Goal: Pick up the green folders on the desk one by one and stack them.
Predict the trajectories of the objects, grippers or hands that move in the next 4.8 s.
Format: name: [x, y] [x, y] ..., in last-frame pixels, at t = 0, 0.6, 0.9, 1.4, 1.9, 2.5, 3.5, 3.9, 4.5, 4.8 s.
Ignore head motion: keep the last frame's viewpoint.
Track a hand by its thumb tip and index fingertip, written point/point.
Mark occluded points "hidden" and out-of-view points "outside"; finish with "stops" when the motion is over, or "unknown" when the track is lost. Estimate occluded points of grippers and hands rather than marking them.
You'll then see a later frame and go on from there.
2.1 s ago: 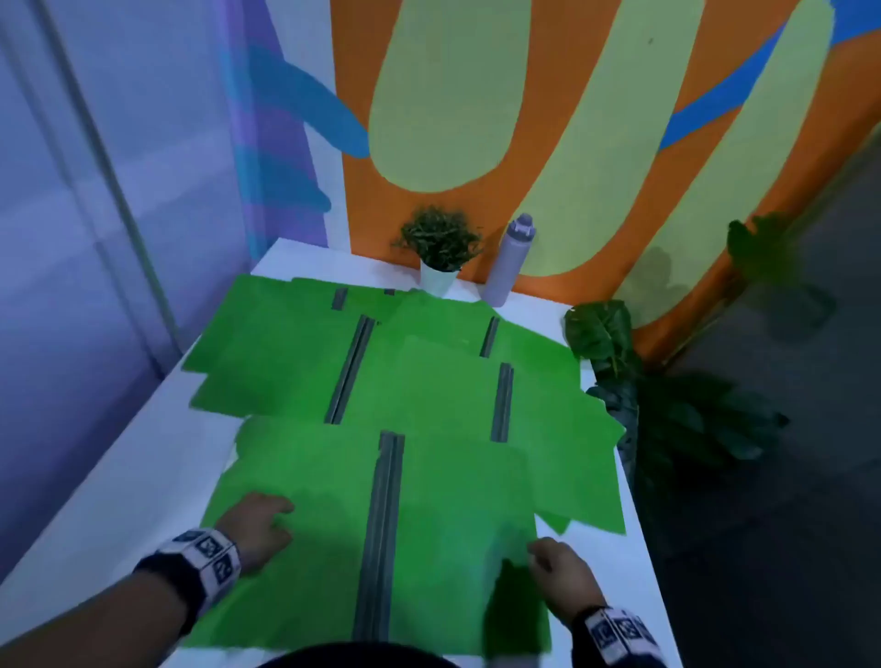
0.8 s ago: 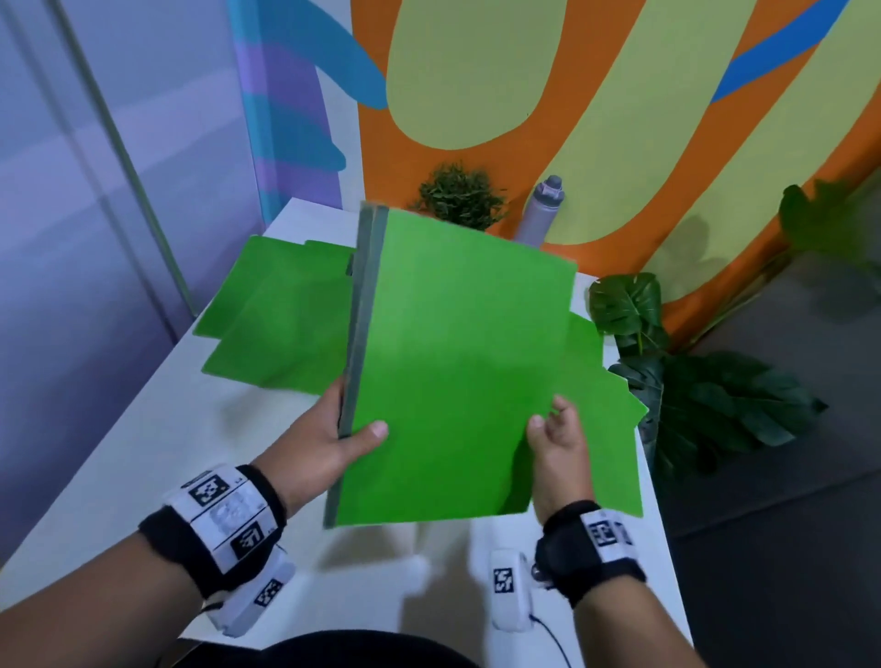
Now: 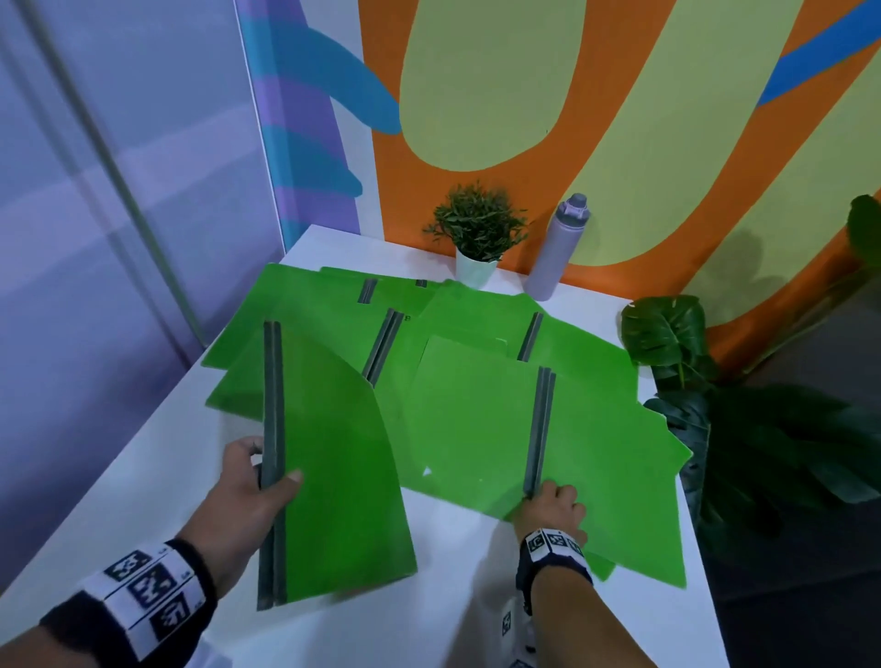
green folder with grey spine: [330, 468] [382, 413] hidden hidden hidden hidden hidden hidden hidden hidden
green folder with grey spine: [540, 431] [429, 360] [417, 417] [482, 472] [481, 482] [472, 500] [386, 412] [340, 410] [371, 425] [365, 471]
green folder with grey spine: [383, 348] [383, 348] [383, 348] [374, 360] [346, 439] [329, 459] hidden hidden hidden hidden
green folder with grey spine: [530, 339] [530, 339] [530, 339] [530, 339] [530, 339] [530, 339] [530, 339] [510, 355] [487, 451] [488, 484]
left hand: [304, 474]/[282, 447] [373, 399]/[359, 362] [377, 450]/[360, 376] [378, 437]/[366, 400] [325, 507]/[323, 466] [292, 530]/[277, 536] [309, 458]/[306, 419] [276, 447]/[271, 412] [296, 468]/[292, 433] [292, 534]/[288, 505]
right hand: [533, 506]/[537, 495] [453, 441]/[453, 447] [423, 483]/[418, 466] [559, 483]/[568, 472] [564, 495]/[575, 482] [555, 509]/[564, 496] [475, 426]/[489, 409] [486, 443]/[497, 416] [495, 592]/[496, 539] [548, 582]/[567, 548]

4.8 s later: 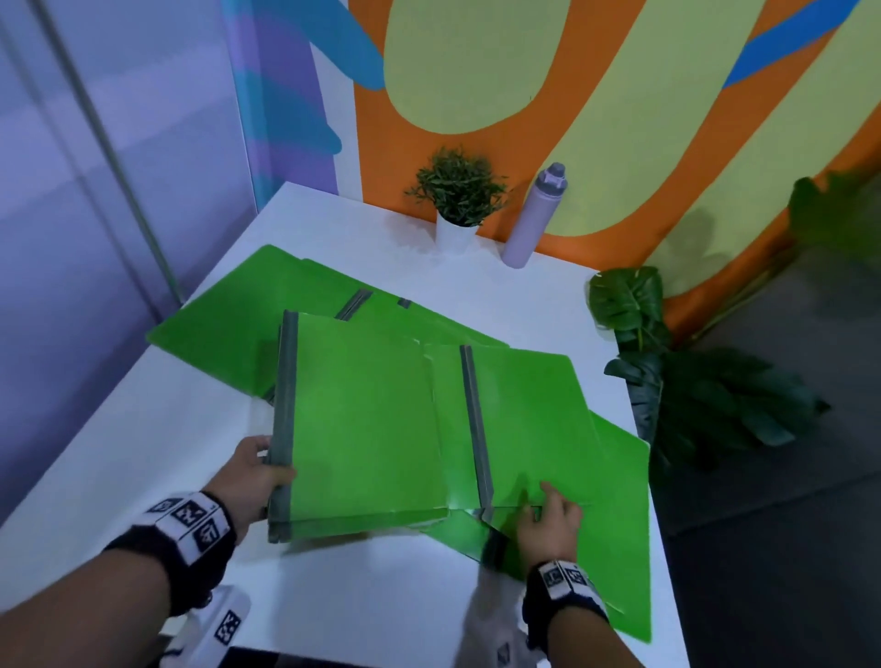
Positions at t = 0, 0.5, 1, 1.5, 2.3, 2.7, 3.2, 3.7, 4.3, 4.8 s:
green folder with grey spine: [358, 420] [351, 430] [307, 388] hidden hidden hidden hidden hidden hidden hidden
green folder with grey spine: [476, 427] [476, 401] [398, 318] [385, 390] [476, 445] [459, 480] [452, 490] [453, 495] [495, 436] [452, 411]
green folder with grey spine: [255, 320] [255, 320] [255, 320] [255, 320] [315, 355] [319, 406] [319, 428] [299, 414] [319, 330] [355, 351]
left hand: [292, 476]/[286, 450] [286, 466]/[273, 443] [305, 400]/[285, 373] [349, 429]/[334, 391] [325, 469]/[335, 432] [297, 486]/[271, 456] [291, 507]/[282, 506] [276, 495]/[244, 469] [261, 366]/[250, 360] [320, 411]/[318, 373]
right hand: [524, 514]/[541, 486] [513, 455]/[504, 462] [427, 417]/[499, 369] [442, 437]/[489, 418] [547, 478]/[561, 467] [526, 512]/[542, 498] [520, 513]/[541, 499] [522, 499]/[544, 486] [556, 469]/[580, 455] [512, 454]/[535, 439]

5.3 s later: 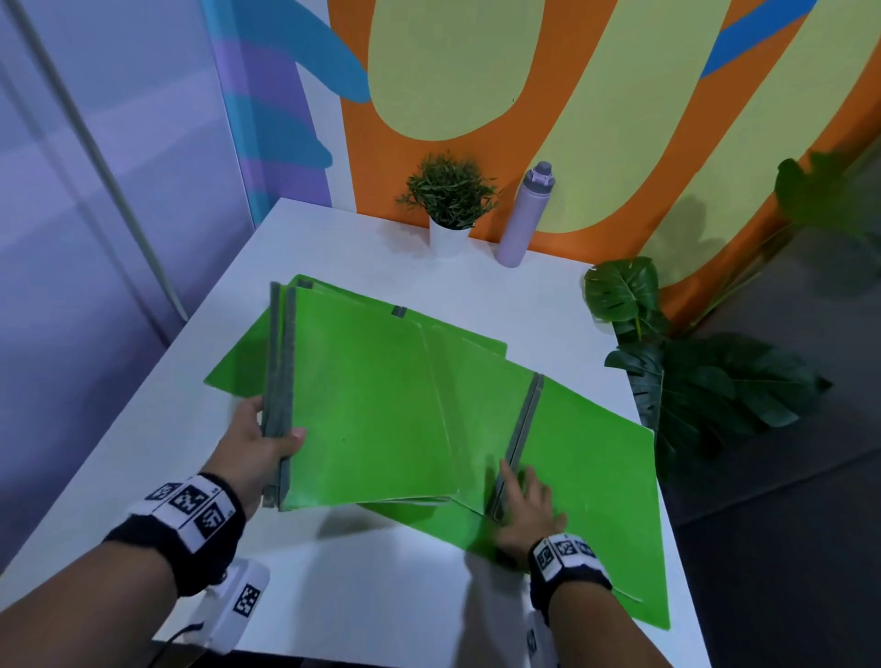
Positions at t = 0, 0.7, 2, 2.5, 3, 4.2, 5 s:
green folder with grey spine: [369, 406] [367, 437] hidden hidden hidden hidden hidden
green folder with grey spine: [516, 443] [558, 359] [445, 465] [461, 465] [449, 467] hidden hidden
green folder with grey spine: [396, 314] [396, 314] [396, 314] [375, 355] [353, 346] [390, 420] [308, 426]
green folder with grey spine: [475, 537] [475, 537] [475, 537] [475, 537] [475, 537] [475, 537] [503, 459]
left hand: [304, 432]/[280, 404] [308, 465]/[292, 446] [389, 448]/[373, 444] [332, 457]/[312, 450] [307, 439]/[298, 458] [338, 436]/[304, 429] [268, 440]/[238, 442]
right hand: [494, 534]/[502, 459] [570, 433]/[566, 385] [522, 457]/[546, 451] [536, 466]/[560, 449] [523, 464]/[545, 452] [478, 448]/[507, 423] [491, 555]/[472, 492]

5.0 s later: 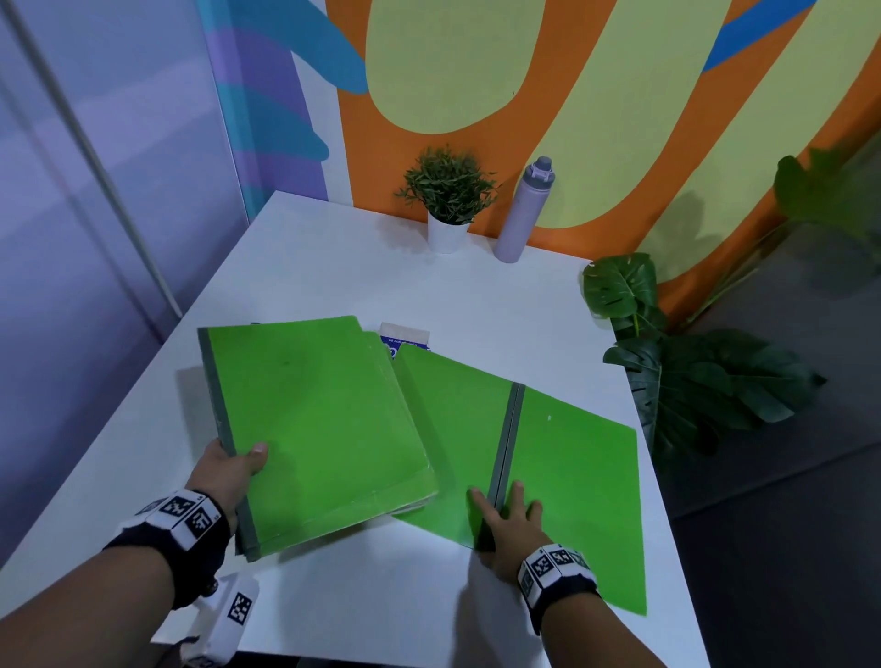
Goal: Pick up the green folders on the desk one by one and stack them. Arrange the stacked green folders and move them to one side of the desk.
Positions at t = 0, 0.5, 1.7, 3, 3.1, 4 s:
green folder with grey spine: [504, 457] [531, 419] [354, 407] [376, 434] [375, 436] [388, 435]
left hand: [268, 440]/[237, 441] [267, 458]/[228, 455] [273, 400]/[288, 436] [305, 307]/[308, 327] [308, 315]/[310, 331] [332, 449]/[320, 405]
right hand: [492, 553]/[473, 490] [492, 513]/[502, 456] [395, 513]/[350, 474] [509, 350]/[494, 351] [508, 358]/[492, 357] [481, 431]/[480, 433]

